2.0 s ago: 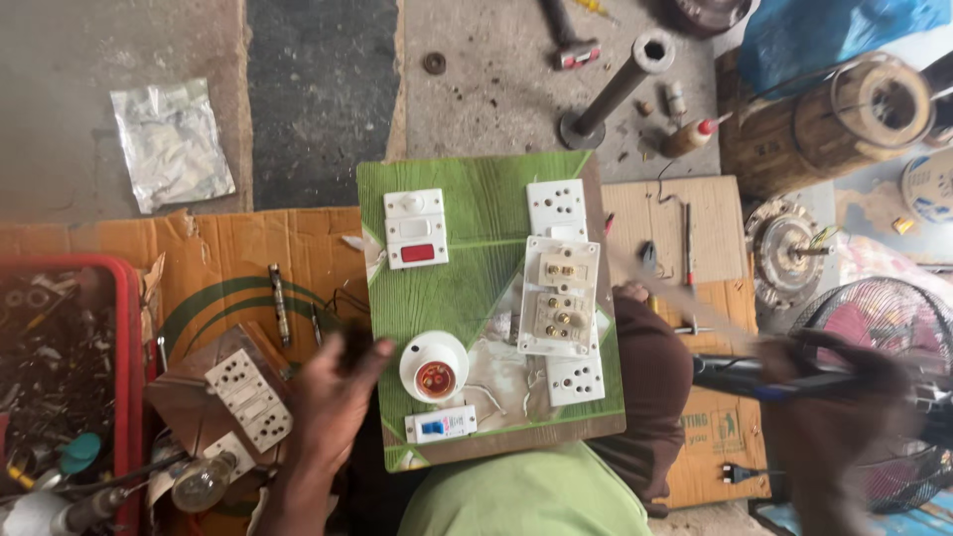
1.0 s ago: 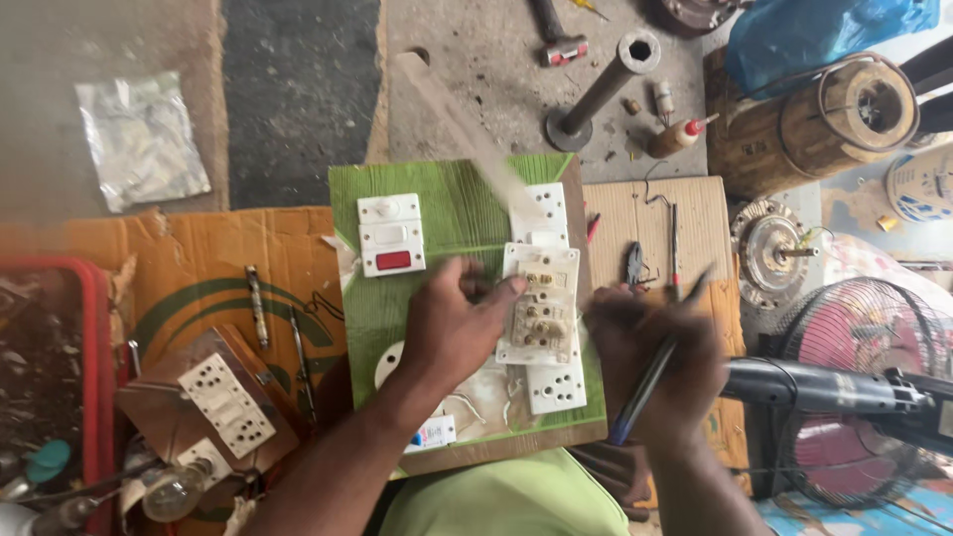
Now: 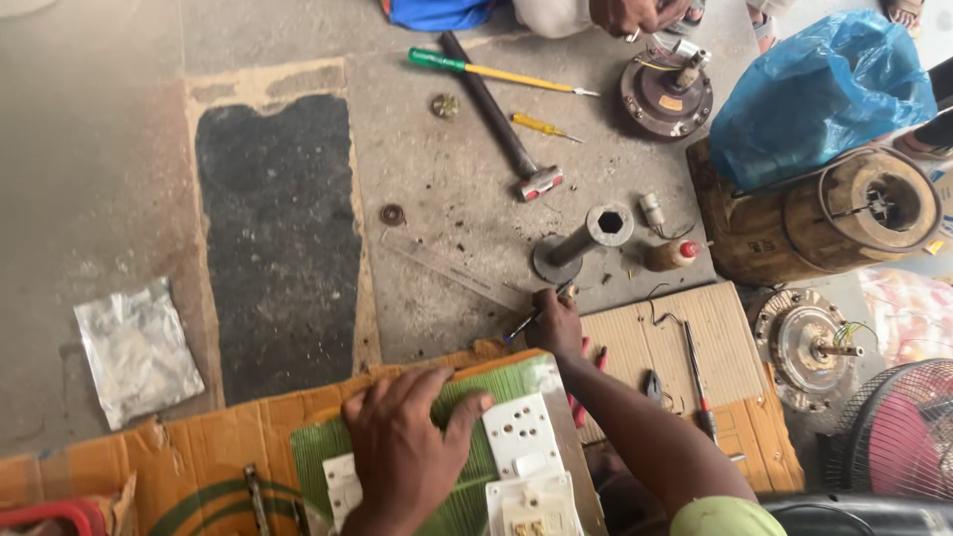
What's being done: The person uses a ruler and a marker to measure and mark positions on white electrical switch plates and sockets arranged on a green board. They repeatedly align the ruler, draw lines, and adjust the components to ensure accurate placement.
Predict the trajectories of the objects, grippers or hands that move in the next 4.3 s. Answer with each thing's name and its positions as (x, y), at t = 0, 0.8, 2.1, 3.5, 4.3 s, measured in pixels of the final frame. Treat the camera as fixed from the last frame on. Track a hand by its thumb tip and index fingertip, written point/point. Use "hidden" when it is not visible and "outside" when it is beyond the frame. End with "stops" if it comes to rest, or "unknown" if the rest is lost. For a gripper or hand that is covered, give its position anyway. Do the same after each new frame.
clear plastic ruler: (459, 274) (595, 364) (425, 496) (448, 505) (444, 514)
black marker with blue end: (527, 322) outside (644, 490) (677, 493) (680, 492)
white switch-socket plate with brass terminals: (532, 511) (532, 511) (541, 490) (567, 479) (568, 477)
green switchboard with mounted switches: (444, 499) outside stops
left hand: (486, 399)/(443, 368) outside/(589, 488) (484, 470)/(487, 448) (506, 449)/(503, 419) (509, 448)/(507, 416)
right hand: (526, 304)/(523, 277) (702, 491)/(714, 480) (594, 522)/(620, 472) (630, 509)/(655, 471) (632, 510)/(661, 470)

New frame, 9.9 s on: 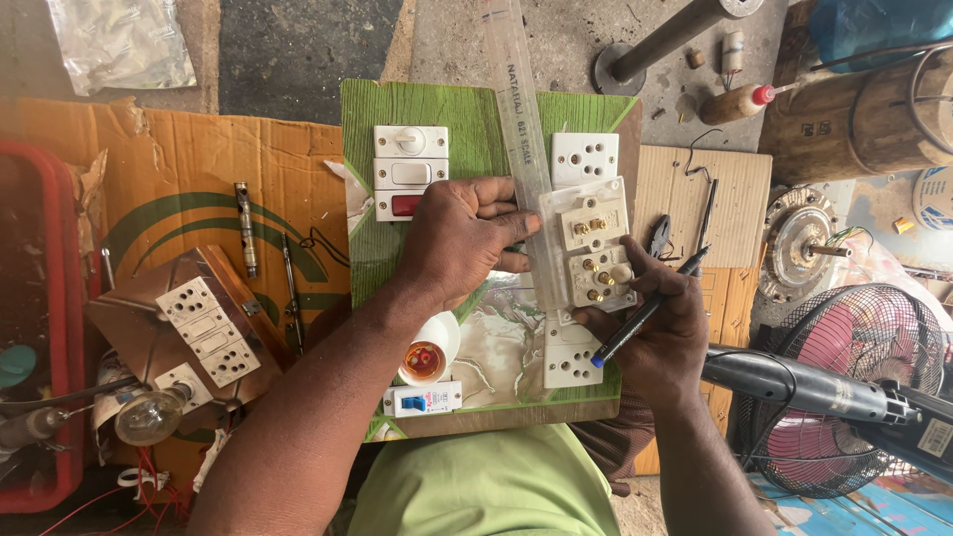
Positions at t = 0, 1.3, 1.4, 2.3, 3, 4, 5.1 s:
clear plastic ruler: (523, 152) (529, 145) (530, 145) (539, 148) (539, 149) (507, 115) (465, 109)
black marker with blue end: (648, 308) (701, 261) (692, 257) (674, 245) (676, 247) (631, 262) (768, 297)
white switch-socket plate with brass terminals: (591, 246) (596, 254) (597, 253) (595, 258) (596, 259) (584, 249) (696, 287)
left hand: (533, 221)/(538, 195) (538, 225)/(547, 204) (539, 224)/(548, 204) (546, 223)/(556, 207) (546, 223)/(556, 209) (519, 218)/(526, 200) (475, 224)/(482, 212)
right hand: (585, 318)/(639, 283) (627, 235)/(626, 209) (621, 237)/(617, 212) (601, 237)/(600, 214) (606, 237)/(605, 214) (575, 307)/(599, 196) (743, 248)/(803, 248)

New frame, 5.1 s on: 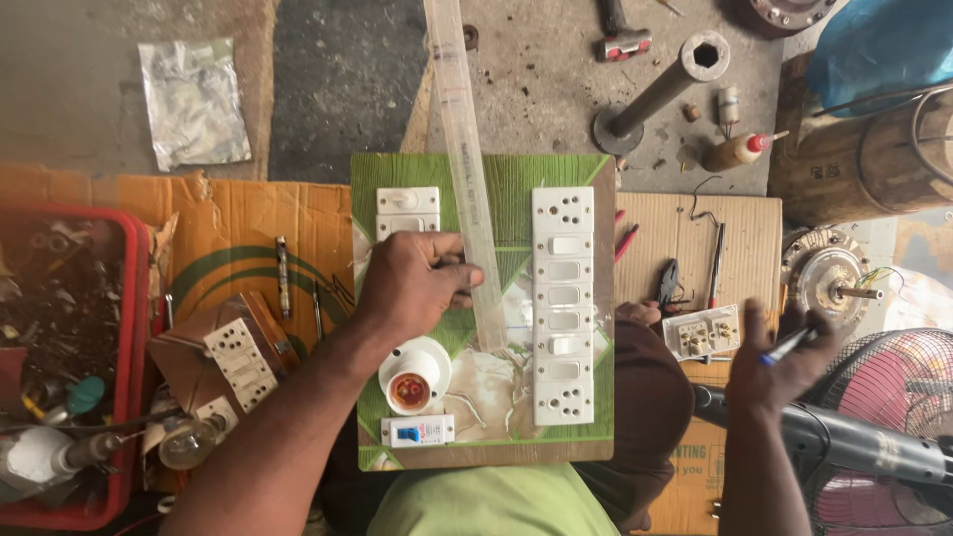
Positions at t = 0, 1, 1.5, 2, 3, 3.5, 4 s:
clear plastic ruler: (468, 171) (475, 167) (479, 164) (502, 159) stops
black marker with blue end: (789, 344) (534, 378) (530, 378) (542, 380) stops
left hand: (477, 272)/(485, 261) (485, 267)/(477, 244) (484, 285)/(486, 238) (484, 307)/(491, 214) (490, 327)/(489, 214) stops
right hand: (757, 293)/(824, 293) (492, 358)/(515, 332) (493, 344)/(511, 325) (518, 340)/(526, 337) (522, 342)/(524, 338) stops

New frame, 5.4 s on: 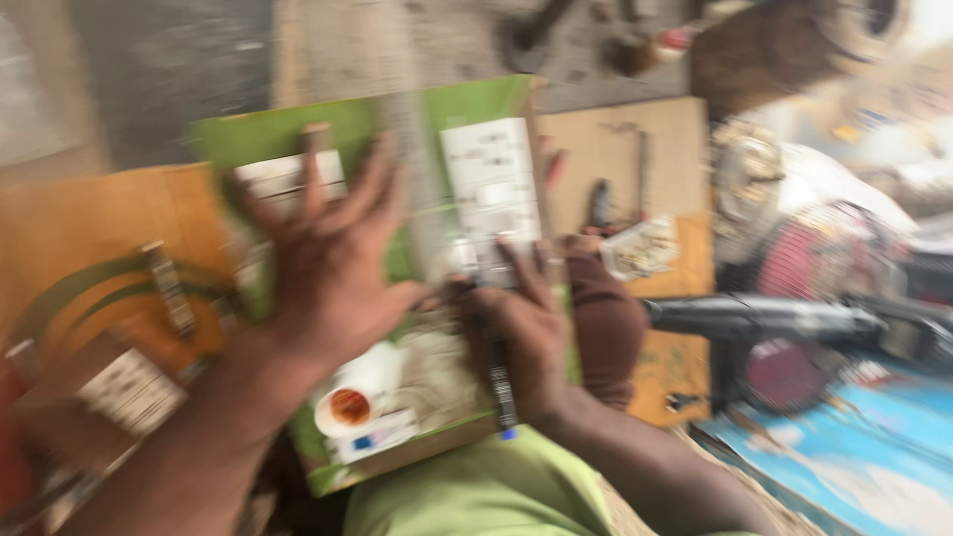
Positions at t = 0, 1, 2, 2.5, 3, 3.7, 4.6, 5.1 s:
clear plastic ruler: (405, 119) (386, 108) (374, 101) (299, 77) (240, 74) (412, 353) (443, 349) (454, 352)
black marker with blue end: (493, 362) (480, 354) (701, 269) (647, 265) (729, 267) (570, 230) (607, 262) (609, 248)
white switch-socket plate with brass terminals: (640, 249) (640, 249) (640, 249) (640, 246) (702, 247) (515, 229) (543, 237) (555, 238)
left hand: (439, 296)/(404, 173) (412, 303)/(381, 182) (413, 309)/(376, 182) (423, 288)/(352, 178) (365, 175)/(342, 119) (431, 304)/(428, 247) (471, 284)/(469, 227) (477, 299)/(479, 250)
right hand: (469, 312)/(470, 308) (451, 316)/(457, 308) (669, 235)/(706, 222) (604, 255)/(663, 209) (668, 244)/(742, 217) (487, 236)/(560, 177) (535, 278)/(593, 212) (544, 291)/(572, 206)

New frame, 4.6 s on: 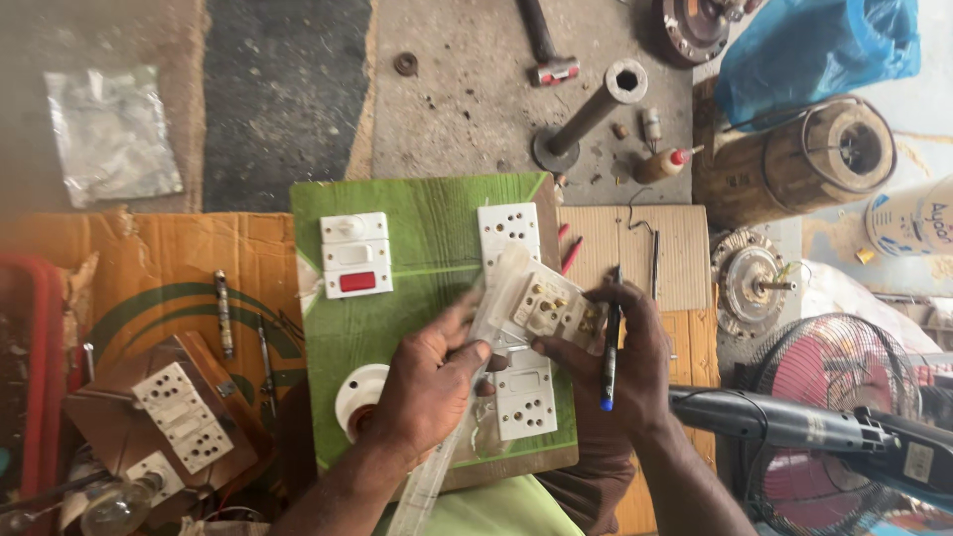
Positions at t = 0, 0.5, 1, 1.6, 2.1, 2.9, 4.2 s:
clear plastic ruler: (454, 402) (464, 406) (454, 400) (453, 394) (441, 400) (415, 371) (590, 292)
black marker with blue end: (612, 341) (612, 326) (605, 327) (602, 330) (589, 337) (685, 339) (673, 463)
white switch-socket plate with brass terminals: (554, 310) (563, 309) (557, 313) (554, 313) (539, 322) (666, 325) (640, 345)
left hand: (486, 345)/(490, 295) (490, 359)/(497, 316) (487, 352)/(493, 316) (502, 337)/(493, 317) (487, 339)/(483, 321) (415, 281)/(409, 274) (384, 325)/(268, 275)
right hand: (545, 348)/(602, 295) (552, 359)/(581, 285) (549, 358)/(572, 289) (543, 359)/(568, 292) (531, 362)/(557, 298) (646, 315)/(695, 303) (613, 438)/(657, 407)

